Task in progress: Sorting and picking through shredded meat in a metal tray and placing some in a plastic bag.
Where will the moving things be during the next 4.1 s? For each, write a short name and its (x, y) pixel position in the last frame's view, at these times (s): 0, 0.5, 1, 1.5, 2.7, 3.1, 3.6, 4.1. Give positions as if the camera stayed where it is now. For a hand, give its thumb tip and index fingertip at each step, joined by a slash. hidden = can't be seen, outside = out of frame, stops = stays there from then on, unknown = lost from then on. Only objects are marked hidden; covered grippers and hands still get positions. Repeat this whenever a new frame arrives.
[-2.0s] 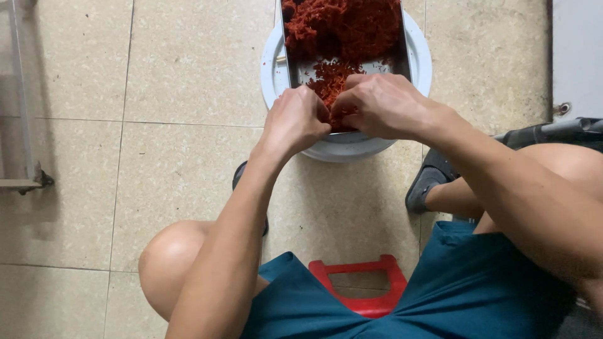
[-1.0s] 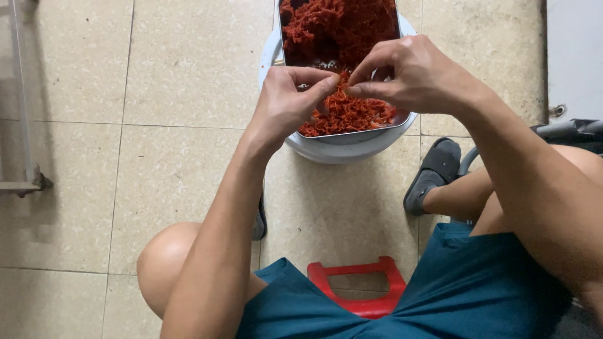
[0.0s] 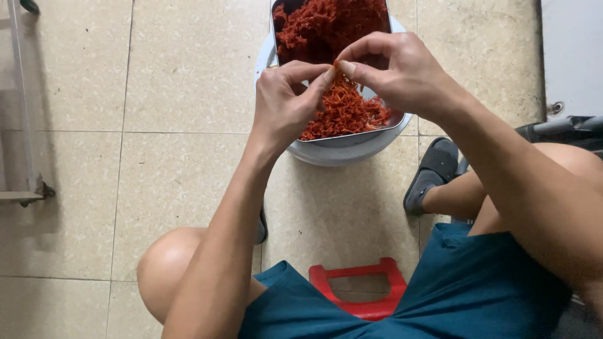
handful of loose red meat shreds: (344, 113) (344, 113) (344, 113) (344, 113) (344, 113) (343, 115) (338, 126) (345, 118)
small strand of red meat: (336, 67) (331, 64) (332, 67) (333, 61) (333, 92) hidden hidden hidden
left hand: (333, 77)/(334, 70) (325, 69)/(328, 69) (333, 73)/(335, 74) (334, 74)/(335, 69) (323, 98)/(317, 104) (322, 117)/(323, 120) (313, 110)/(318, 114) (315, 98)/(320, 105)
right hand: (345, 70)/(341, 65) (349, 57)/(348, 54) (341, 67)/(340, 66) (343, 62)/(342, 59) (345, 93)/(351, 85) (342, 82)/(329, 74) (353, 108)/(331, 117) (364, 94)/(348, 92)

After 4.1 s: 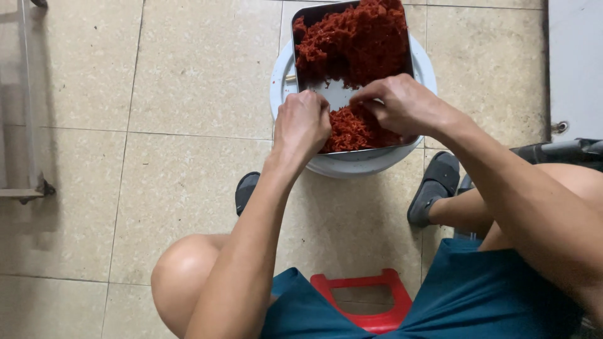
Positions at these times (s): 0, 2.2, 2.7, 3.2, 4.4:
yellow plastic bag: hidden hidden hidden (175, 120) (225, 154)
handful of loose red meat shreds: (352, 130) hidden (357, 125) (357, 125) (335, 113)
right hand: (370, 107)/(354, 105) (403, 80)/(385, 63) (405, 87)/(394, 71) (370, 100)/(379, 97) (331, 129)/(333, 85)

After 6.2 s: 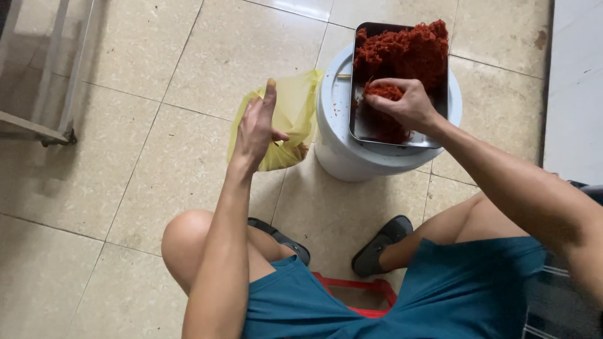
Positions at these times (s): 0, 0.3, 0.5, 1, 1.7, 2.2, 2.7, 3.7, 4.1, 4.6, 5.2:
yellow plastic bag: (283, 121) (284, 117) (282, 116) (258, 122) (263, 111) (269, 123) (275, 123) (276, 122) (274, 123) (278, 121) (272, 118)
handful of loose red meat shreds: (384, 98) (397, 99) (400, 102) (284, 95) hidden hidden hidden hidden hidden hidden hidden
pinch of red meat shreds: hidden (393, 135) (393, 135) (393, 135) (393, 135) (390, 128) (357, 120) (358, 126) (357, 126) (358, 122) (375, 91)
left hand: (277, 89)/(281, 102) (278, 94)/(269, 98) (272, 88)/(267, 90) (244, 88)/(249, 74) (213, 77)/(234, 71) (227, 84)/(244, 79) (233, 83)/(251, 80) (236, 85)/(255, 81) (238, 86)/(254, 82) (239, 86)/(255, 80) (247, 84)/(253, 80)
right hand: (366, 101)/(368, 87) (389, 78)/(388, 77) (393, 75)/(389, 78) (274, 76)/(275, 86) (261, 116)/(262, 115) (396, 129)/(399, 119) (371, 96)/(370, 87) (366, 118)/(362, 110) (366, 123)/(356, 118) (356, 135)/(349, 116) (375, 95)/(377, 82)

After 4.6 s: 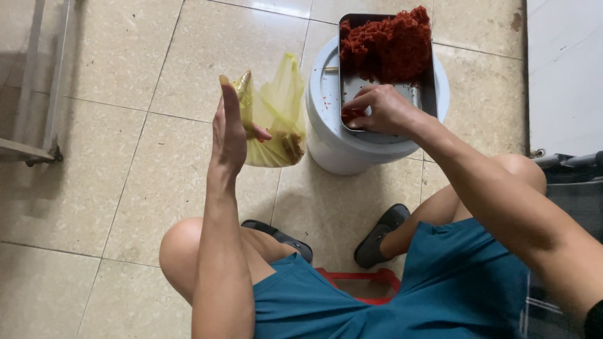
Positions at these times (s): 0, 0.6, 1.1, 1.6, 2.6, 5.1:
yellow plastic bag: (270, 120) (264, 117) (253, 111) (250, 93) (252, 144) (252, 143)
pinch of red meat shreds: (352, 114) (366, 81) (326, 63) hidden hidden hidden
small clump of red meat: hidden hidden hidden hidden (393, 45) (365, 85)
left hand: (227, 86)/(243, 79) (235, 83)/(241, 79) (219, 95)/(244, 68) (197, 90)/(227, 70) (229, 136)/(224, 160) outside
right hand: (351, 128)/(342, 109) (367, 85)/(368, 72) (329, 61)/(320, 56) (239, 100)/(246, 110) (390, 42)/(383, 25) (375, 82)/(375, 73)

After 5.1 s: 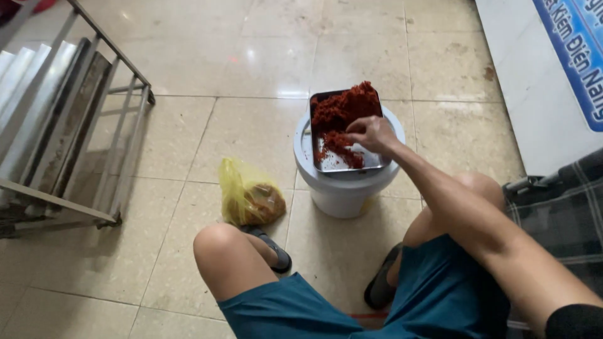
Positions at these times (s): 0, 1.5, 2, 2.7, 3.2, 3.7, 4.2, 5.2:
small clump of red meat: (339, 144) (359, 153) (355, 147) (354, 148) (362, 154) (362, 151) (361, 151) (343, 159)
left hand: outside (352, 155)/(352, 157) (346, 140)/(357, 145) (342, 141)/(351, 144) (358, 153)/(363, 153) (355, 148)/(360, 147) (354, 148)/(358, 149) (345, 146)/(348, 159)
right hand: (346, 140)/(346, 134) (375, 155)/(372, 149) (364, 142)/(361, 140) (368, 147)/(365, 144) (368, 142)/(367, 144) (368, 141)/(369, 146) (366, 142)/(367, 146) (374, 138)/(377, 140)

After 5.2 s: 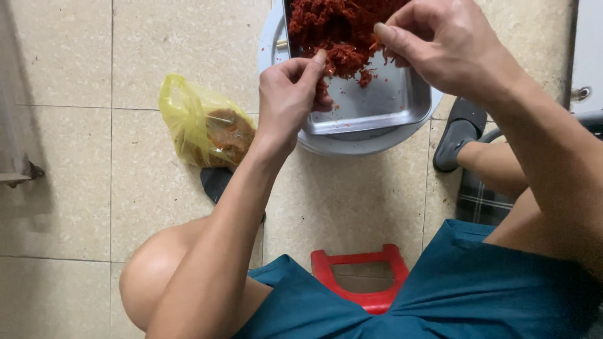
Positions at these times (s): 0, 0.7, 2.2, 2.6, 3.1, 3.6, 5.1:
small clump of red meat: (322, 83) (336, 105) (348, 64) (349, 64) (350, 63) (349, 66) (339, 74)
left hand: (325, 58)/(331, 81) (338, 94)/(342, 100) (351, 67)/(356, 67) (346, 69)/(353, 66) (347, 70)/(356, 65) (345, 71)/(355, 54) (334, 57)/(345, 82)
right hand: (379, 39)/(383, 41) (369, 78)/(371, 70) (361, 48)/(359, 64) (368, 51)/(361, 51) (367, 48)/(365, 46) (360, 54)/(366, 52) (348, 64)/(353, 63)

